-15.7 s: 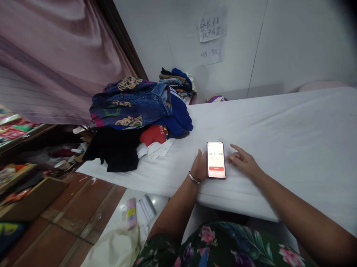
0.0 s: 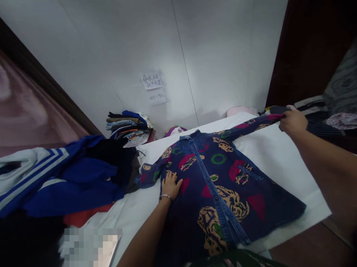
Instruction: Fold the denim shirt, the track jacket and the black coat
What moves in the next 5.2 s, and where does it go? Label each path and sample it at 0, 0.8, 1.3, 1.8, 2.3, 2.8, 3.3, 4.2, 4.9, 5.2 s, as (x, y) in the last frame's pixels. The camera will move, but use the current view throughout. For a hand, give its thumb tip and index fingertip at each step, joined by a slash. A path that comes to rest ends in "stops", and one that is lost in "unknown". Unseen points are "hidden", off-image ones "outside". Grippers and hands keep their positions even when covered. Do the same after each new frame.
patterned denim shirt: (213, 184) (215, 185) (216, 185) (215, 185) (216, 186) (213, 186) (212, 184) (212, 180) (209, 177) (210, 177)
left hand: (181, 180)/(176, 173) (180, 179)/(177, 174) (169, 185)/(162, 181) (166, 199)/(164, 199) (165, 212)/(162, 207) (162, 176)/(162, 173) (162, 160)/(159, 161) (179, 162)/(175, 158) stops
right hand: (282, 121)/(281, 119) (235, 153)/(236, 152) (238, 156)/(239, 155) (239, 156)/(238, 151) (233, 173)/(230, 166) (210, 176)/(207, 168) (197, 184)/(195, 174) (197, 138)/(198, 141) (197, 135)/(199, 131) (197, 138)/(200, 131)

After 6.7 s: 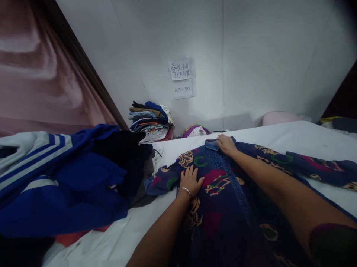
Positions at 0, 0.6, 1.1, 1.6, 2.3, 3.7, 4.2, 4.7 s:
patterned denim shirt: (247, 211) (246, 212) (246, 215) (248, 221) (252, 226) (269, 243) (272, 255) outside
right hand: (217, 142)/(216, 139) (231, 142)/(231, 137) (216, 151)/(216, 145) (243, 153)/(244, 148) (304, 182)/(300, 168) outside outside outside

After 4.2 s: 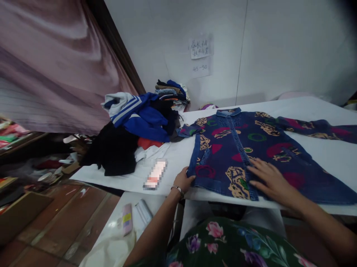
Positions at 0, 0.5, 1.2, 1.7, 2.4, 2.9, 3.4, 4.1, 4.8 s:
patterned denim shirt: (243, 152) (242, 153) (243, 153) (241, 154) (238, 151) (234, 153) (238, 152) (247, 148) (239, 154)
left hand: (194, 176)/(191, 168) (202, 164)/(200, 156) (222, 155)/(215, 147) (216, 154)/(210, 146) (221, 150)/(216, 142) (221, 150)/(216, 142) (221, 150)/(216, 143) (227, 143)/(223, 140) (245, 129)/(244, 124)
right hand: (255, 182)/(249, 168) (221, 177)/(216, 164) (238, 176)/(235, 164) (277, 176)/(274, 165) (306, 154)/(304, 148) (355, 132)/outside unknown

